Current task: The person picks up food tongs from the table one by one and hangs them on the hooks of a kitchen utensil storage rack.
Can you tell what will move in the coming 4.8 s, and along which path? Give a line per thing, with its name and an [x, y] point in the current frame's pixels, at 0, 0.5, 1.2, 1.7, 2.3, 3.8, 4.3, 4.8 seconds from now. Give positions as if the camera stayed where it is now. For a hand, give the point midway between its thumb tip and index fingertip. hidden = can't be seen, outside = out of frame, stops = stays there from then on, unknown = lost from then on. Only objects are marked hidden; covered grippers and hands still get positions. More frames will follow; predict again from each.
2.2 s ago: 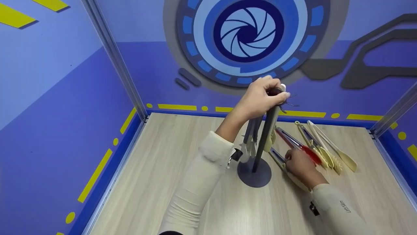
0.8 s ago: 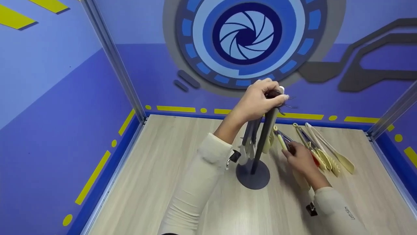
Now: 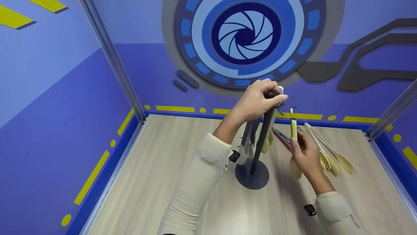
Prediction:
yellow and steel tongs: [295, 141] [295, 137] [297, 134] [296, 132] [293, 131] [281, 130] [277, 129] [276, 129]
right hand: [294, 138] [294, 135] [296, 131] [296, 129] [293, 128] [278, 132] [274, 131] [273, 131]

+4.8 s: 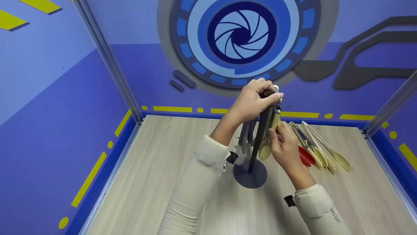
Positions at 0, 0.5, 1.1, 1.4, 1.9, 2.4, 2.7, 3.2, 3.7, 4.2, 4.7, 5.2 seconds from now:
red and steel tongs: [303, 155] [303, 155] [303, 155] [303, 155] [303, 155] [303, 155] [303, 155] [287, 144] stops
right hand: [270, 129] [276, 127] [291, 129] [301, 130] [308, 131] [304, 134] [300, 140] [292, 145] [291, 149] [290, 151] stops

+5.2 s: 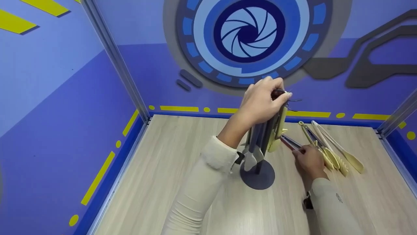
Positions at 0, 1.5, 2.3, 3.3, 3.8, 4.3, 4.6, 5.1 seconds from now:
red and steel tongs: [295, 146] [309, 135] [308, 130] [304, 134] [303, 133] [300, 134] [296, 134] [291, 134]
right hand: [298, 154] [312, 141] [308, 137] [302, 139] [301, 137] [297, 137] [292, 136] [287, 134]

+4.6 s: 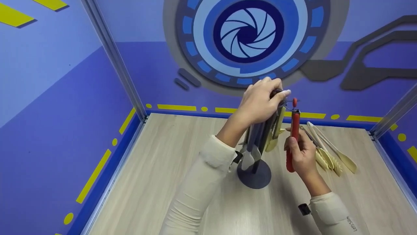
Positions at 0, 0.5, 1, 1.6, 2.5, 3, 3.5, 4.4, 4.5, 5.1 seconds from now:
red and steel tongs: [293, 134] [289, 133] [287, 133] [284, 132] [282, 131] [285, 133] [281, 130] [279, 126] stops
right hand: [289, 136] [284, 134] [281, 134] [279, 136] [277, 138] [280, 138] [278, 138] [313, 133] [320, 132] [331, 136]

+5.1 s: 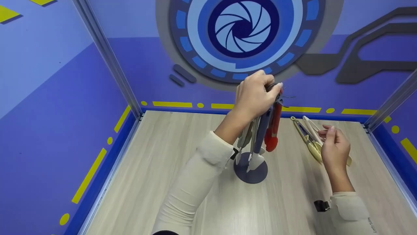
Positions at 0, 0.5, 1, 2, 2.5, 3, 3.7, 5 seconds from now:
yellow and steel tongs: [309, 140] [309, 140] [306, 135] [302, 142] [300, 138] [303, 137] [301, 133] [308, 138]
right hand: [327, 130] [315, 139] [310, 140] [305, 150] [302, 147] [305, 145] [304, 140] [301, 137]

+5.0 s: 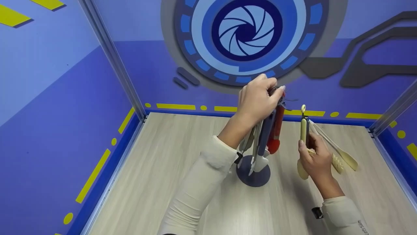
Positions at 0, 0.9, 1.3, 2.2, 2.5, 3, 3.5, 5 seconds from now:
yellow and steel tongs: [304, 139] [301, 138] [301, 135] [299, 133] [299, 133] [298, 133] [293, 134] [284, 131]
right hand: [304, 141] [301, 140] [300, 136] [299, 134] [299, 134] [299, 135] [292, 136] [283, 132]

